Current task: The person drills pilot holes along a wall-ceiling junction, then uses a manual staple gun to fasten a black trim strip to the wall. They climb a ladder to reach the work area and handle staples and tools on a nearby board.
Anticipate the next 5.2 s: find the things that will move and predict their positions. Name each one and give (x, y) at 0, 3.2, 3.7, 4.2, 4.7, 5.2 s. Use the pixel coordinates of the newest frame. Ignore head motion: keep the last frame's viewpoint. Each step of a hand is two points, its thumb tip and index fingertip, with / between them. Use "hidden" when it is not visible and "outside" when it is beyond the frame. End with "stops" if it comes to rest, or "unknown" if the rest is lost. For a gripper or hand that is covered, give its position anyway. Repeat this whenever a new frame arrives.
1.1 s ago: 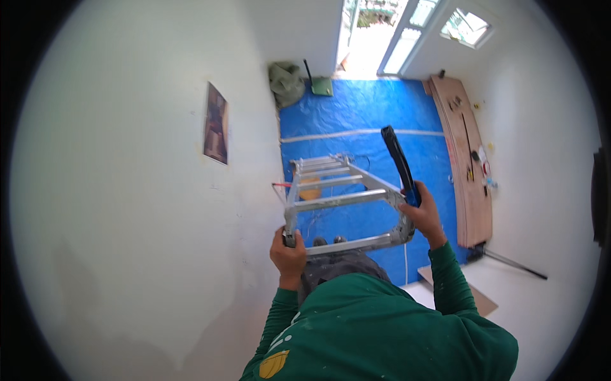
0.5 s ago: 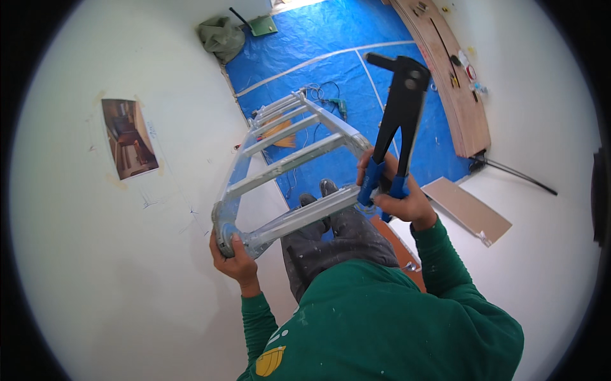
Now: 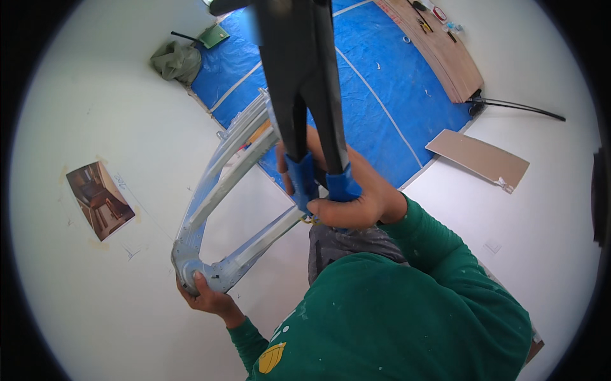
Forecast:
black hand riveter with blue grips: (304, 86) hidden hidden (425, 139) (452, 130) (460, 90)
right hand: (324, 210)/(277, 140) (347, 126)/(341, 110) (377, 121)/(373, 102) (408, 150)/(413, 142) (432, 136)/(432, 140) (445, 99)/(446, 106)

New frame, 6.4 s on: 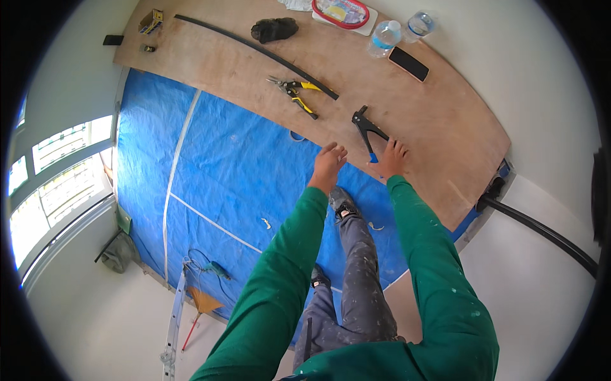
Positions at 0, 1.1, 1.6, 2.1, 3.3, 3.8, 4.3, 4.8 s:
black hand riveter with blue grips: (369, 131) (329, 218) hidden hidden hidden hidden hidden hidden
teal corded electric drill: (218, 270) (218, 270) (218, 270) (220, 264) outside outside outside outside
left hand: (339, 148)/(335, 143) outside outside outside outside outside outside outside
right hand: (372, 164)/(393, 137) (285, 250)/(277, 229) (207, 283)/(203, 284) (217, 262)/(218, 262) outside/(218, 377) outside unknown

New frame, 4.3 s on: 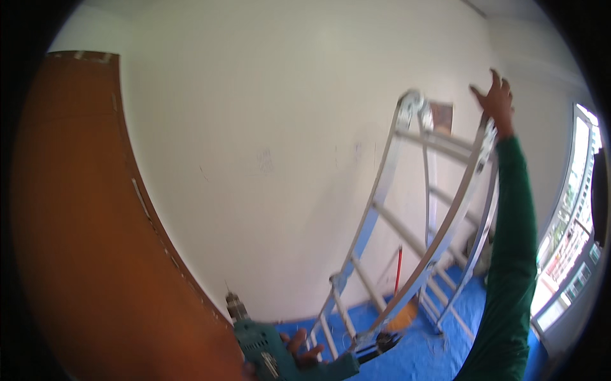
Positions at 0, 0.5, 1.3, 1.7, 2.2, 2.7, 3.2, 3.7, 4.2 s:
teal corded electric drill: (272, 352) (244, 247) (359, 155) (378, 84) (415, 75) (415, 47) (440, 53) hidden hidden
left hand: (249, 345)/(294, 317) (218, 244)/(248, 222) (357, 149)/(387, 157) (366, 81)/(406, 90) (404, 70)/(444, 82) (410, 41)/(437, 55) (436, 44)/(459, 66) (425, 93)/(429, 87) (428, 129)/(431, 120)
right hand: (473, 88)/(490, 71) (503, 111)/(502, 103) (517, 121)/(514, 117) (513, 125)/(509, 118) (523, 147)/(519, 134) (512, 128)/(516, 136) (422, 72)/(456, 58) unknown

